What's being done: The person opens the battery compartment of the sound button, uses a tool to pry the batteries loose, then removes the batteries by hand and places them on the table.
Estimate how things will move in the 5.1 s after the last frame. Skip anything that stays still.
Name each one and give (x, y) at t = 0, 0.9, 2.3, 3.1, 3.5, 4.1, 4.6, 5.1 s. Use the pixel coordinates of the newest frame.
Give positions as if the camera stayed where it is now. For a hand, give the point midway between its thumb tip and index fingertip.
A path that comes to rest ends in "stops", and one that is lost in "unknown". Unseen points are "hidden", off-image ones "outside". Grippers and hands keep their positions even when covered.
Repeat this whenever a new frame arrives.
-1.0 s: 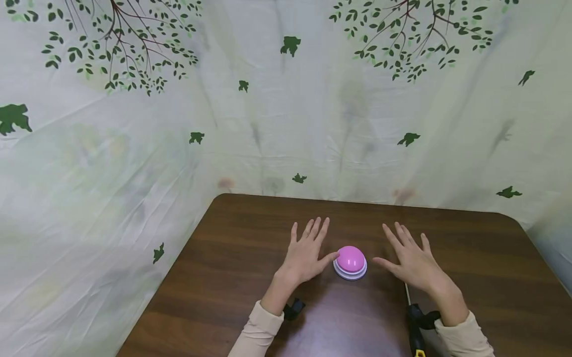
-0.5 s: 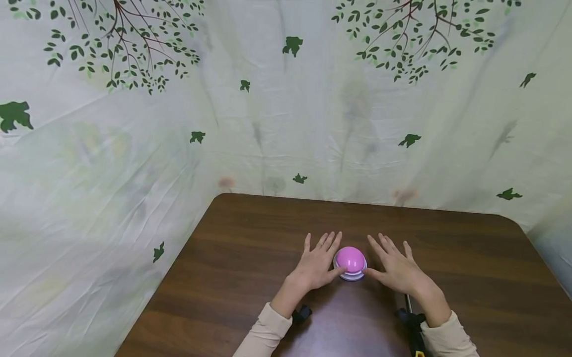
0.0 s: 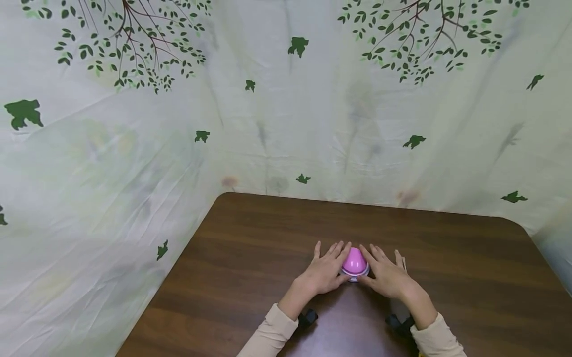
pink and white sound button: (355, 264) (353, 265) (351, 245) (350, 238) (354, 235) (354, 242) stops
white battery cover: hidden hidden hidden hidden hidden hidden (353, 259) (342, 242)
left hand: (342, 260) (341, 263) (341, 244) (339, 234) (342, 233) (341, 231) (337, 229) (333, 224)
right hand: (348, 262) (348, 264) (348, 244) (346, 238) (351, 235) (356, 233) stops

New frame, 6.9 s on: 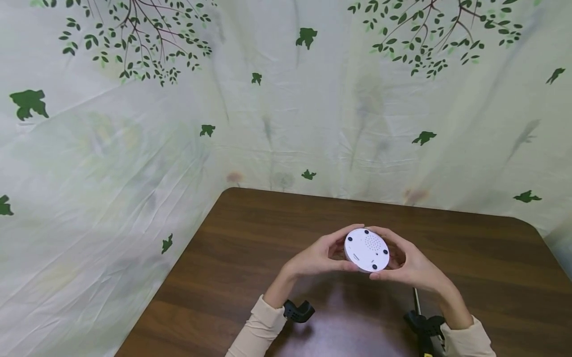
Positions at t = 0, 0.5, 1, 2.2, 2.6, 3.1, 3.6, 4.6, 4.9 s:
pink and white sound button: (366, 250) (363, 246) (365, 253) (361, 247) (361, 256) (359, 263) stops
white battery cover: (360, 255) (360, 253) (362, 260) (361, 254) (360, 263) (357, 270) (357, 270) (351, 267) (350, 265)
left hand: (352, 245) (349, 248) (355, 254) (354, 249) (354, 260) (351, 267) (348, 262) stops
right hand: (360, 251) (359, 249) (360, 255) (358, 251) (356, 260) (355, 267) (353, 262) (346, 267) (345, 265)

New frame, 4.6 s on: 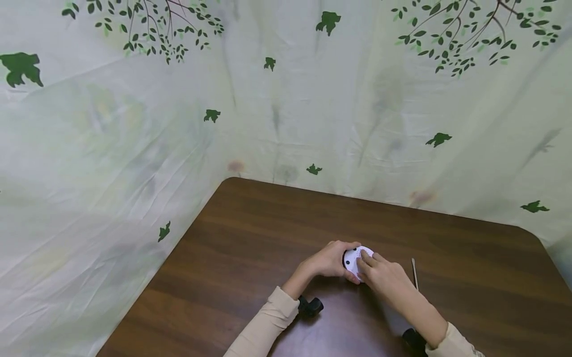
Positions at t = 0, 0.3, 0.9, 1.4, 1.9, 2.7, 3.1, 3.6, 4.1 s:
white battery cover: (357, 268) (356, 266) (356, 265) (357, 267) (358, 268) (398, 249) (403, 250) (400, 253) (401, 254)
right hand: (352, 268) (350, 266) (355, 267) (357, 272) (355, 271) (389, 257) (396, 255) (391, 254) (410, 262)

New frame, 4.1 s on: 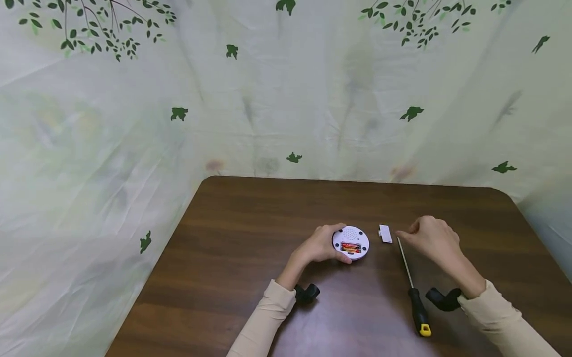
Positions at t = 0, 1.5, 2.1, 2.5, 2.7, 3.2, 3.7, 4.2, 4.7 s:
black and yellow screwdriver: (414, 293) (443, 256) (431, 241) (429, 240) (424, 237) (417, 228) (428, 236) (428, 245) (427, 250)
right hand: (393, 239) (441, 269) (436, 239) (433, 236) (428, 232) (420, 223) (431, 234) (430, 244) (430, 248)

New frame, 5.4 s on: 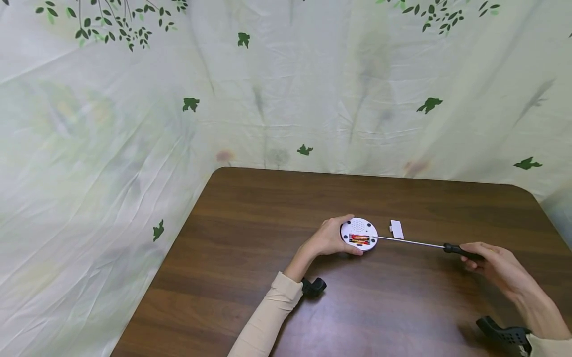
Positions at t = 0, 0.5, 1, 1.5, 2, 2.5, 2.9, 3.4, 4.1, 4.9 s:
black and yellow screwdriver: (447, 248) (447, 245) (447, 244) (444, 239) (433, 232) (436, 228) (443, 239) (442, 247) (440, 254) (446, 260)
right hand: (452, 247) (452, 244) (453, 243) (450, 235) (439, 228) (441, 226) (451, 239) (446, 247) (445, 252) (449, 260)

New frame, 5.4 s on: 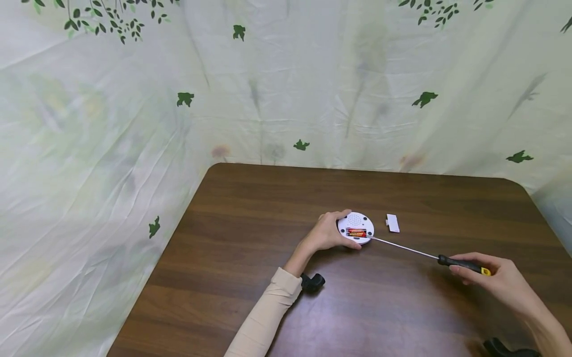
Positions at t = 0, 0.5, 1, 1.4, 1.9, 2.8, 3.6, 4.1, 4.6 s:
black and yellow screwdriver: (442, 260) (446, 260) (463, 257) (464, 263) (440, 272) (422, 282) stops
right hand: (442, 263) (445, 265) (464, 261) (466, 268) (434, 281) (416, 267) (357, 231) stops

